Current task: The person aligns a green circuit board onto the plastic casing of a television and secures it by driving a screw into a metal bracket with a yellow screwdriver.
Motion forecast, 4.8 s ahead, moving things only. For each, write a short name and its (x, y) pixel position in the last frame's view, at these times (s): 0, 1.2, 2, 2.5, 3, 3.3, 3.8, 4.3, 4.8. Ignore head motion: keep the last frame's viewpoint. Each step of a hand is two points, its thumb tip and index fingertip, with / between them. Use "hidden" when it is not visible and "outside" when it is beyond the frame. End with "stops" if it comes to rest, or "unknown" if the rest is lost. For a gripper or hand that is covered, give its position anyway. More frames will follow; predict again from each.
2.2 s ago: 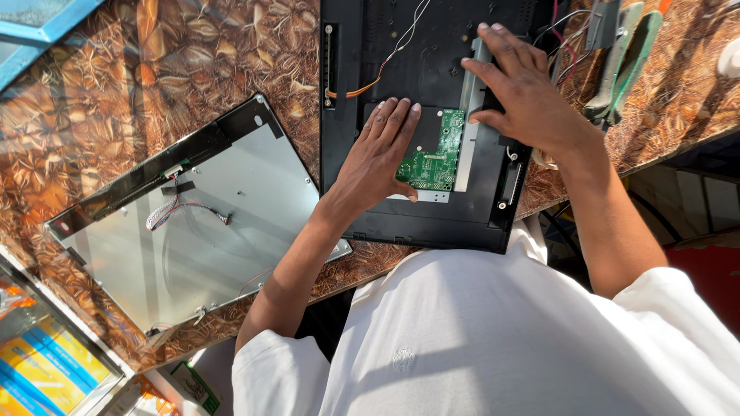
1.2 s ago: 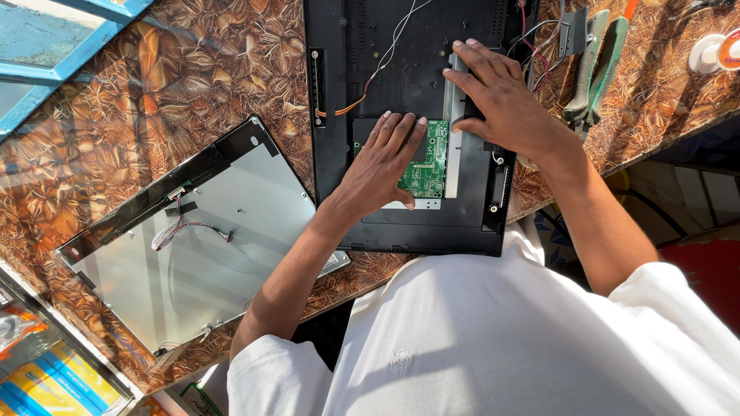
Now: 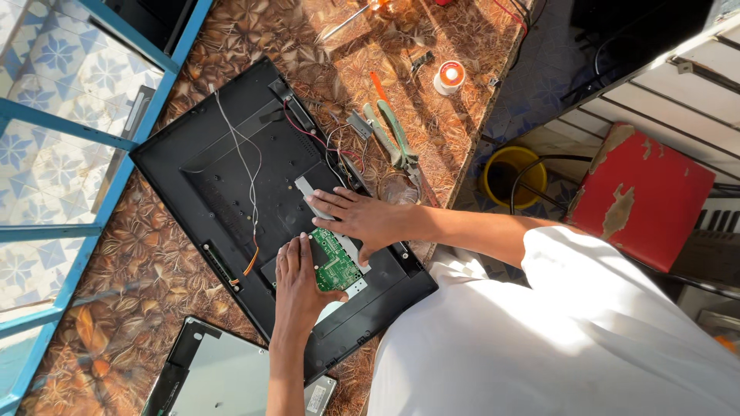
green circuit board with metal bracket: (324, 266) (319, 266) (312, 266) (311, 266) (311, 267) (311, 268) (311, 263) (312, 267) (299, 278)
left hand: (352, 303)/(306, 237) (350, 302)/(302, 235) (349, 299)/(300, 234) (350, 301)/(299, 235) (349, 299)/(298, 235) (350, 299)/(298, 236) (351, 283)/(300, 231) (351, 292)/(301, 234) (289, 319)/(260, 309)
right hand: (362, 271)/(312, 220) (360, 267)/(317, 228) (353, 269)/(316, 220) (353, 270)/(312, 221) (353, 271)/(314, 222) (352, 270)/(312, 224) (350, 273)/(313, 223) (357, 272)/(321, 233) (354, 273)/(327, 245)

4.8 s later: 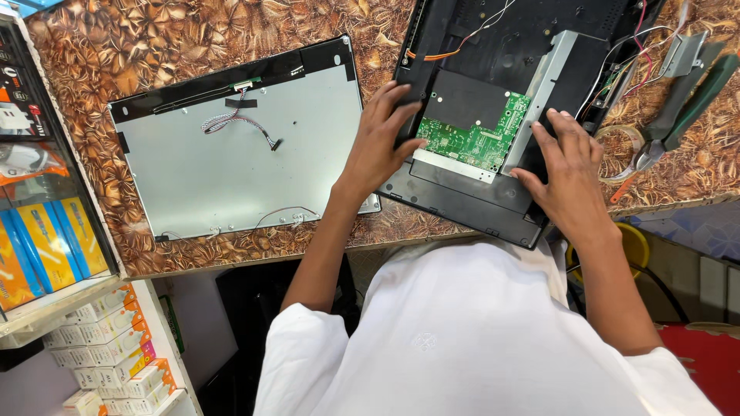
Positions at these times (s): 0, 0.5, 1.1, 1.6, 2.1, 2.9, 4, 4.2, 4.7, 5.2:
left hand: (430, 141)/(424, 106) (436, 167)/(423, 142) (471, 234)/(460, 194) (469, 228)/(450, 175) (469, 228)/(451, 176) (471, 227)/(452, 178) (471, 224)/(450, 170) (470, 223)/(450, 169) (467, 162)/(464, 136) (494, 158)/(491, 77)
right hand: (515, 173)/(533, 126) (481, 118)/(495, 77) (475, 110)/(483, 79) (474, 113)/(481, 80) (473, 112)/(481, 78) (474, 114)/(482, 79) (475, 115)/(481, 80) (483, 113)/(482, 79) (503, 114)/(484, 76) (525, 105)/(508, 73)

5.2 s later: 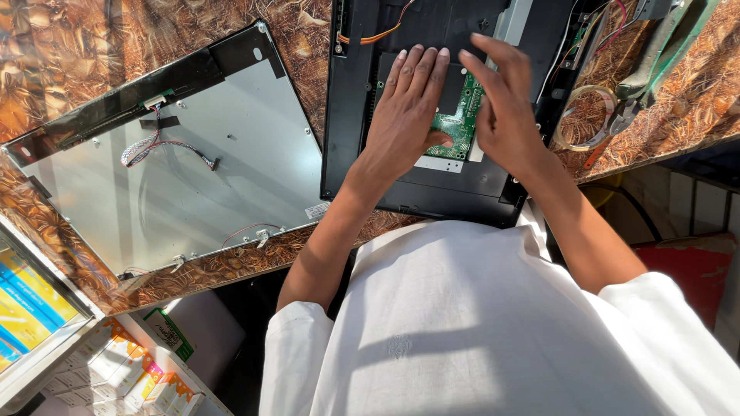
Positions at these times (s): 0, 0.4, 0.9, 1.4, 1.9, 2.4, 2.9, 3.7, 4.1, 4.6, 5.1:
left hand: (461, 144)/(446, 54) (462, 142)/(444, 54) (462, 144)/(443, 55) (465, 143)/(448, 56) (462, 144)/(453, 57) (451, 152)/(446, 57) (388, 111)/(390, 85) (387, 152)/(372, 124) (375, 160)/(370, 137) (378, 159)/(372, 136) (376, 157)/(381, 138)
right hand: (488, 89)/(464, 60) (479, 151)/(496, 103) (476, 153)/(493, 100) (477, 154)/(495, 100) (479, 156)/(503, 99) (477, 158)/(495, 106) (483, 150)/(495, 111) (482, 150)/(497, 117) (480, 152)/(493, 119) (481, 149)/(490, 115) (484, 147)/(488, 110)

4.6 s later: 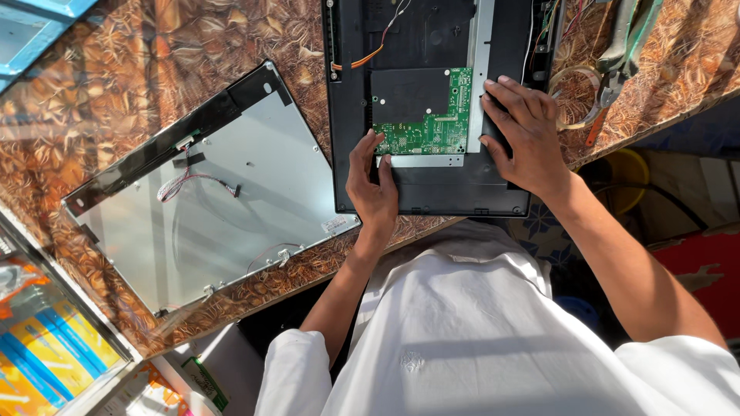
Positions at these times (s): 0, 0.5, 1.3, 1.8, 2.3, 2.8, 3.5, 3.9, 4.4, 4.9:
left hand: (383, 157)/(373, 134) (379, 152)/(381, 134) (375, 154)/(377, 137) (383, 158)/(380, 135) (582, 66)/(604, 43) outside outside outside outside (573, 145)/(574, 128)
right hand: (478, 133)/(480, 99) (479, 129)/(477, 96) (481, 128)/(477, 98) (495, 125)/(500, 92) (693, 100)/(715, 74) outside outside outside outside outside

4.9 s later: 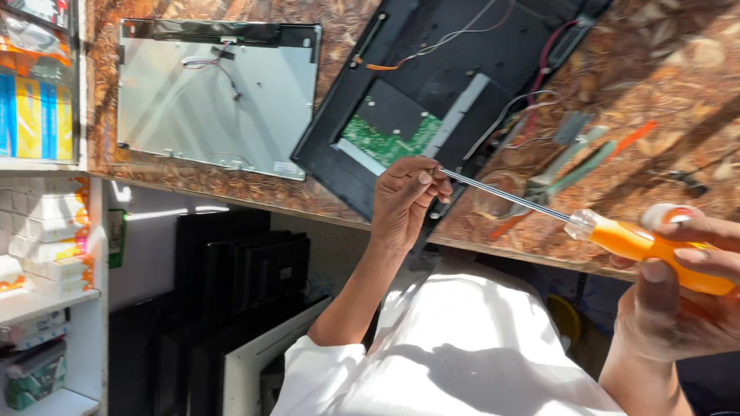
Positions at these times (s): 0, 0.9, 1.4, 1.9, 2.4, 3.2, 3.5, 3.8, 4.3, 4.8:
yellow-handled screwdriver: (592, 228) (479, 239) (510, 222) (426, 199) (389, 178) (380, 180) (368, 174) (362, 171) (373, 176) (388, 191)
small metal screw: (437, 169) (367, 180) (397, 160) (379, 145) (359, 141) (357, 147) (349, 142) (345, 140) (348, 142) (356, 150)
left hand: (428, 177)/(437, 168) (365, 182)/(375, 177) (372, 166)/(373, 142) (369, 168)/(357, 121) stops
right hand: (662, 258)/(685, 260) (509, 255)/(537, 264) (555, 237)/(581, 236) (451, 215)/(472, 218) (400, 182)/(415, 183) (385, 187)/(385, 178) (367, 180)/(354, 170) (360, 175)/(346, 169) (373, 182)/(366, 173) (389, 198)/(390, 191)

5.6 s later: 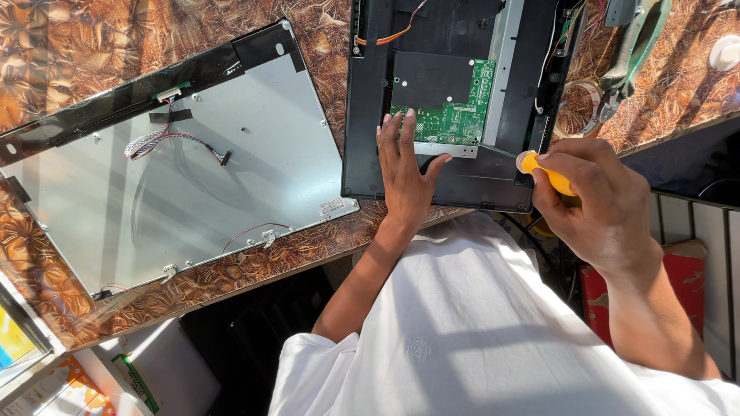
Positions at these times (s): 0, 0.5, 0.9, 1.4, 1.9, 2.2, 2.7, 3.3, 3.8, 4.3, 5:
yellow-handled screwdriver: (530, 163) (483, 189) (500, 180) (498, 173) (508, 163) (509, 157) (513, 154) (499, 152) (513, 143) (520, 150) (512, 149)
small metal screw: (480, 144) (471, 147) (461, 145) (453, 146) (459, 145) (461, 143) (468, 142) stops
right hand: (539, 170)/(546, 160) (484, 216)/(476, 220) (505, 206)/(514, 182) (521, 203)/(508, 164) (544, 189)/(517, 163) (544, 190)/(518, 145) (526, 181)/(503, 156) (534, 181)/(477, 149) (549, 162)/(522, 131) (520, 157)/(549, 145) (501, 163)/(530, 141)

